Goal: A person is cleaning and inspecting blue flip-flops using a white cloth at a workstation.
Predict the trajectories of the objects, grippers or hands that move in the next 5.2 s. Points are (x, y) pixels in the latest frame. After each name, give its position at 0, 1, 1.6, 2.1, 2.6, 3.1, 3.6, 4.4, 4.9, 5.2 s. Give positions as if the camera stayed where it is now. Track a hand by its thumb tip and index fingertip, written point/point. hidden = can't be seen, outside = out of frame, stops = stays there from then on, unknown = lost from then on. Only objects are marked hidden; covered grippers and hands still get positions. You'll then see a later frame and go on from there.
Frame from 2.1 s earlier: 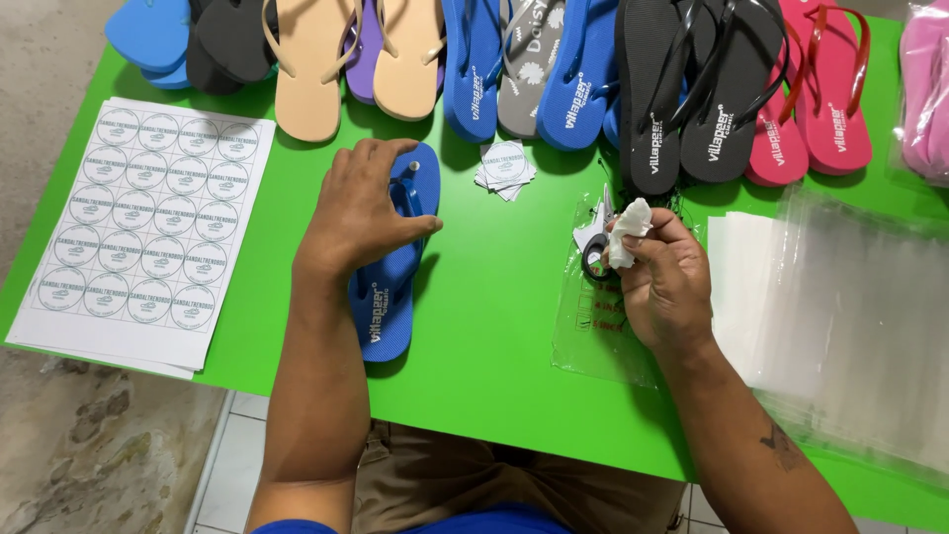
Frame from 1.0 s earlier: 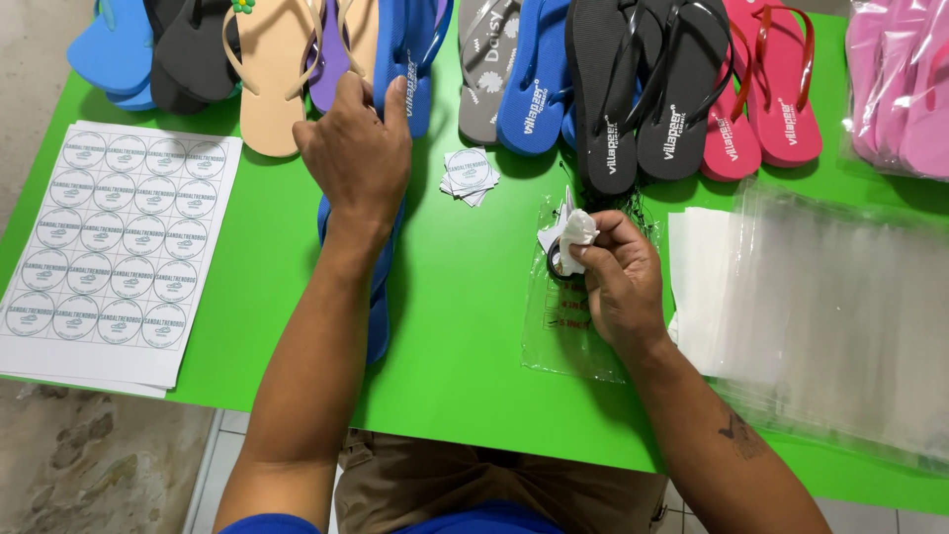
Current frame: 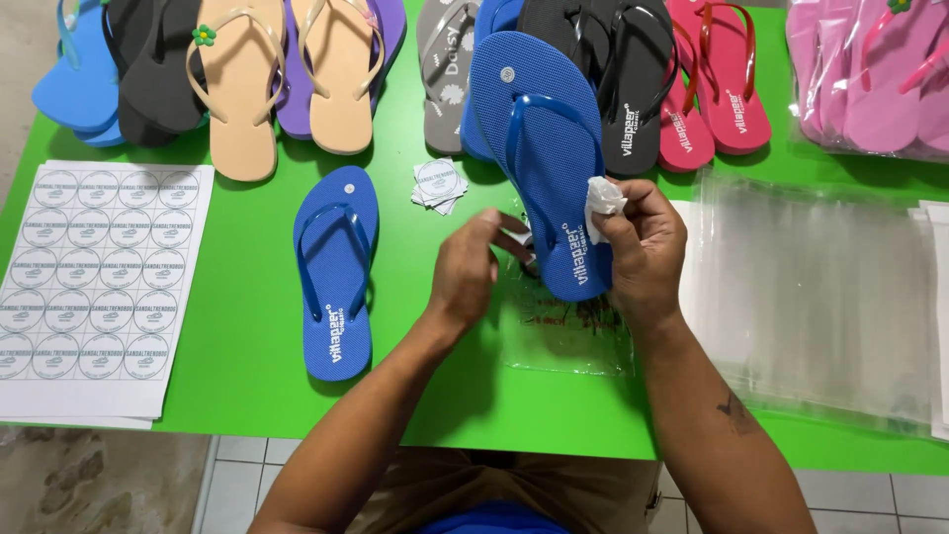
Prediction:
blue flip-flop: (546, 163) (504, 209) (512, 229) (484, 214) (486, 214) (494, 211) (464, 187) (456, 185) (485, 200) (477, 196)
crumpled white cloth: (602, 203) (594, 203) (521, 168) (515, 177) (541, 167) (533, 165) (521, 167) (501, 207) (524, 154) (520, 173)
left hand: (497, 210)/(531, 233) (494, 155)/(483, 170) (514, 183)/(512, 162) (468, 164)/(462, 149) (467, 165)/(465, 148) (436, 167)/(467, 165) (427, 141)/(464, 125) (399, 142)/(450, 127) (441, 143)/(501, 141) (430, 142)/(481, 136)
right hand: (595, 212)/(604, 200) (582, 211)/(598, 199) (551, 172)/(523, 158) (530, 198)/(521, 177) (558, 173)/(547, 163) (544, 180)/(534, 159) (539, 178)/(523, 157) (511, 221)/(496, 193) (532, 173)/(524, 147) (531, 186)/(522, 171)

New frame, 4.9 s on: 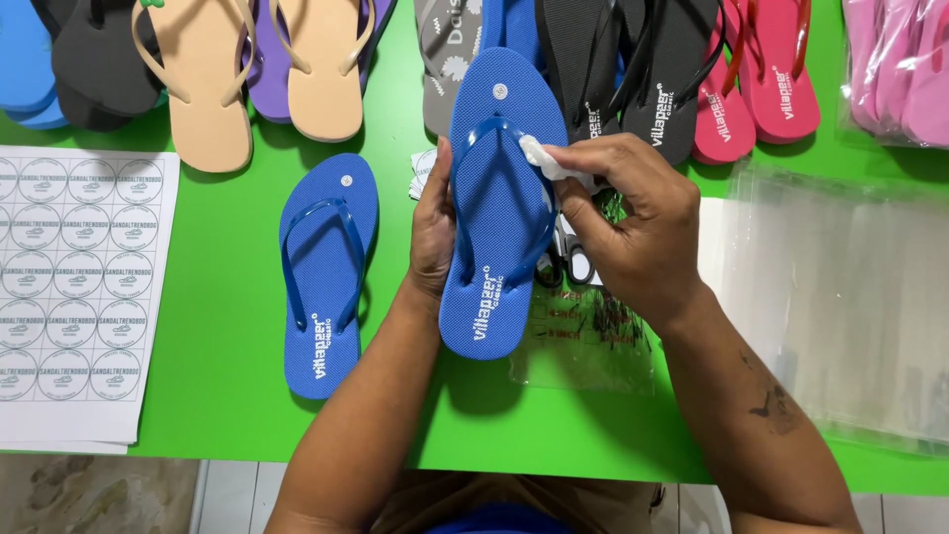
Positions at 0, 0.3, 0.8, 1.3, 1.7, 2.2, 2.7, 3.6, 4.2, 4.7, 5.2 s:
blue flip-flop: (498, 205) (489, 199) (518, 222) (482, 197) (506, 204) (494, 199) (491, 199) (520, 213) (555, 253) (558, 254) (553, 261)
crumpled white cloth: (550, 160) (545, 184) (529, 193) (515, 210) (538, 195) (496, 243) (484, 256) (471, 253) (588, 148) (630, 133) (584, 165)
left hand: (447, 139)/(519, 137) (434, 137)/(494, 129) (505, 167)/(529, 162) (443, 143)/(492, 128) (487, 157)/(508, 133) (463, 145)/(496, 126) (444, 135)/(504, 136) (482, 153)/(527, 149) (569, 234)/(575, 207) (573, 238)/(584, 204) (577, 244)/(588, 218)
right hand: (559, 182)/(552, 153) (558, 200)/(548, 182) (569, 198)/(540, 178) (535, 225)/(521, 199) (548, 200)/(536, 172) (503, 244)/(485, 226) (493, 262)/(471, 244) (506, 257)/(473, 246) (602, 166)/(599, 143) (614, 145)/(635, 133) (579, 180)/(598, 166)

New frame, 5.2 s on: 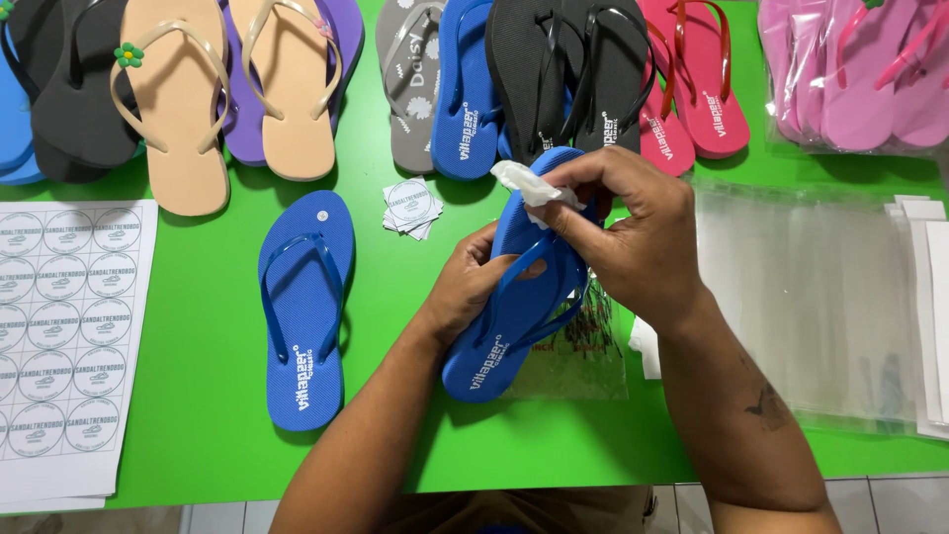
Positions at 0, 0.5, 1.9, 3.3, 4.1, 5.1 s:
blue flip-flop: (519, 277) (513, 262) (492, 248) (490, 247) (481, 239) (478, 236)
crumpled white cloth: (534, 188) (592, 137) (522, 206) (511, 212) (505, 232) (482, 221)
left hand: (539, 260)/(548, 236) (513, 242)/(520, 218) (446, 186)/(506, 180) (439, 181)/(499, 199) (427, 179)/(484, 187) (427, 186)/(469, 185)
right hand: (531, 202)/(546, 188) (582, 151)/(607, 143) (516, 223)/(532, 216) (505, 231)/(514, 216) (521, 245)/(516, 230) (494, 233)/(486, 222)

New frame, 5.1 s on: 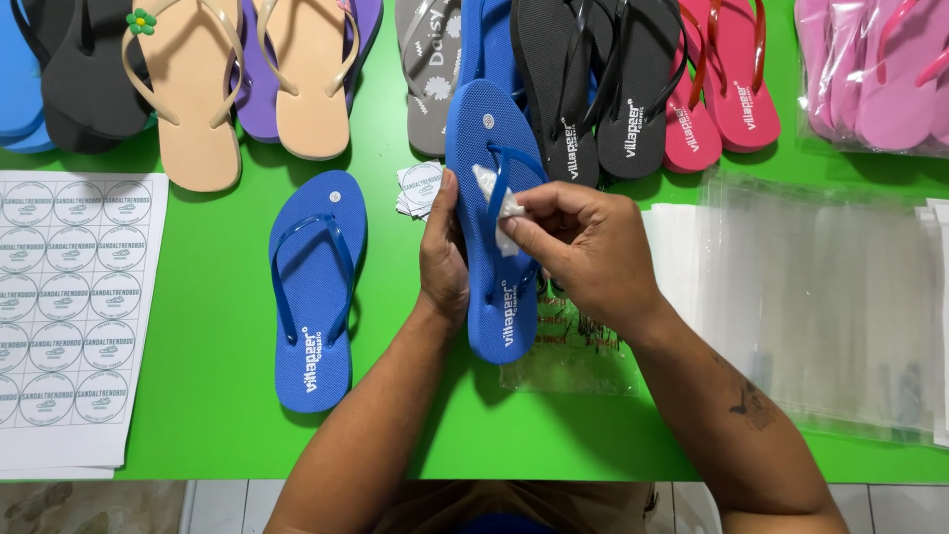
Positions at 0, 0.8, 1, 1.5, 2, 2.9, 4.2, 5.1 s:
blue flip-flop: (495, 223) (478, 212) (475, 210) (479, 187) (461, 172) (445, 158) (468, 166) (503, 177)
crumpled white cloth: (501, 208) (506, 207) (487, 231) (504, 203) (486, 228) (495, 225) (530, 219) (521, 186)
left hand: (444, 169)/(488, 169) (421, 171)/(460, 148) (419, 166)/(460, 145) (426, 163)/(483, 151) (415, 168)/(472, 144) (400, 162)/(467, 152) (457, 178)/(487, 171) (512, 226)/(519, 215)
right hand: (512, 221)/(505, 209) (511, 221)/(513, 209) (495, 244)/(490, 233) (512, 219)/(511, 207) (497, 242)/(495, 229) (511, 236)/(501, 222) (539, 236)/(515, 169) (530, 200)/(538, 186)

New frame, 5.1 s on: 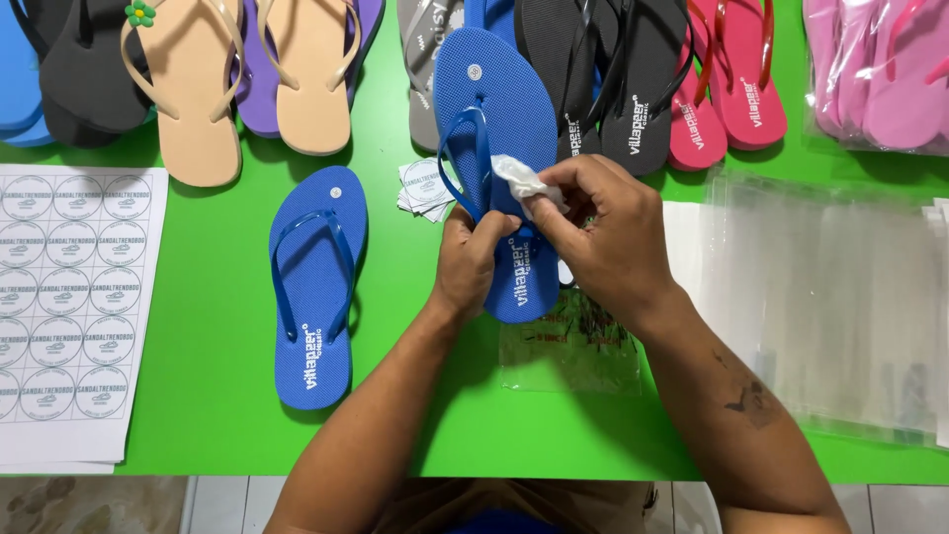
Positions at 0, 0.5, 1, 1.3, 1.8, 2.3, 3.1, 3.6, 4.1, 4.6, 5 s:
blue flip-flop: (506, 174) (499, 170) (516, 175) (487, 167) (491, 175) (482, 175) (490, 179) (484, 198) (512, 278) (545, 316) (536, 309)
crumpled white cloth: (523, 182) (605, 132) (563, 238) (535, 272) (584, 233) (540, 265) (591, 232) (553, 259) (658, 206) (650, 206) (637, 202)
left hand: (514, 223)/(521, 212) (523, 220)/(541, 198) (540, 218)/(543, 203) (513, 210)/(531, 187) (515, 209)/(533, 190) (507, 199)/(523, 188) (460, 177)/(510, 153) (418, 160)/(448, 142) (529, 212)/(524, 208) (577, 262)/(580, 251) (569, 248)/(568, 239)
right hand: (532, 197)/(541, 182) (608, 145)/(622, 141) (564, 249)/(578, 244) (541, 292)/(552, 280) (593, 248)/(600, 241) (546, 280)/(552, 272) (590, 248)/(598, 237) (555, 274)/(557, 260) (652, 222)/(663, 204) (648, 210)/(647, 201) (640, 211)/(638, 200)

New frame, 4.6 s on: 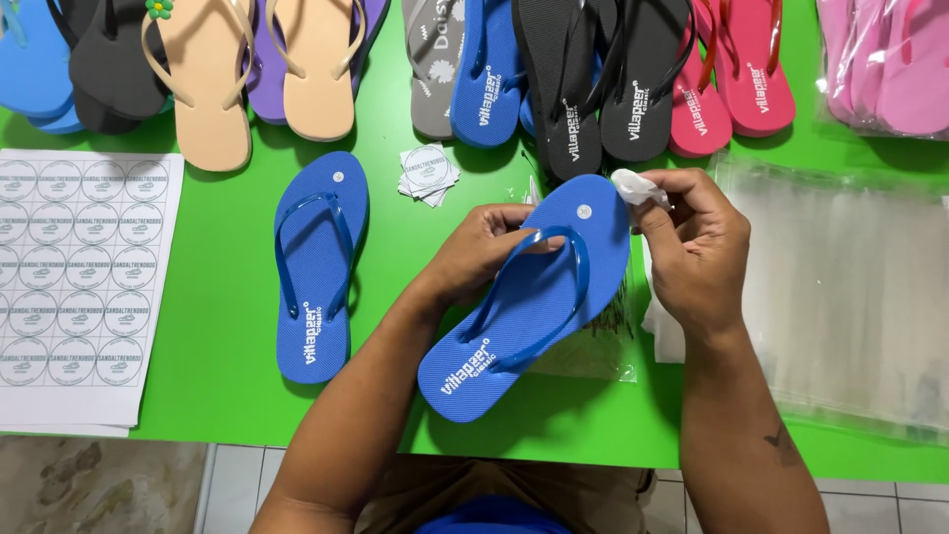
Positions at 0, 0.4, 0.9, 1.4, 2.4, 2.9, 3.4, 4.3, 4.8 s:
blue flip-flop: (531, 297) (523, 290) (507, 250) (477, 222) (519, 304) (506, 260) (473, 219) (446, 188) (470, 209)
crumpled white cloth: (638, 188) (624, 184) (588, 204) (545, 256) (633, 187) (596, 211) (546, 263) (543, 299) (589, 227)
left hand: (563, 243)/(567, 232) (555, 230)/(556, 221) (514, 174)/(508, 178) (441, 144)/(439, 161) (563, 242)/(567, 231) (518, 177)/(512, 181) (437, 144)/(432, 160) (381, 142)/(385, 149) (428, 136)/(425, 148)
right hand: (636, 192)/(635, 183) (627, 193)/(625, 182) (586, 218)/(589, 201) (544, 257)/(545, 244) (628, 192)/(628, 179) (587, 216)/(592, 206) (542, 264)/(547, 252) (559, 292)/(555, 280) (594, 244)/(592, 228)

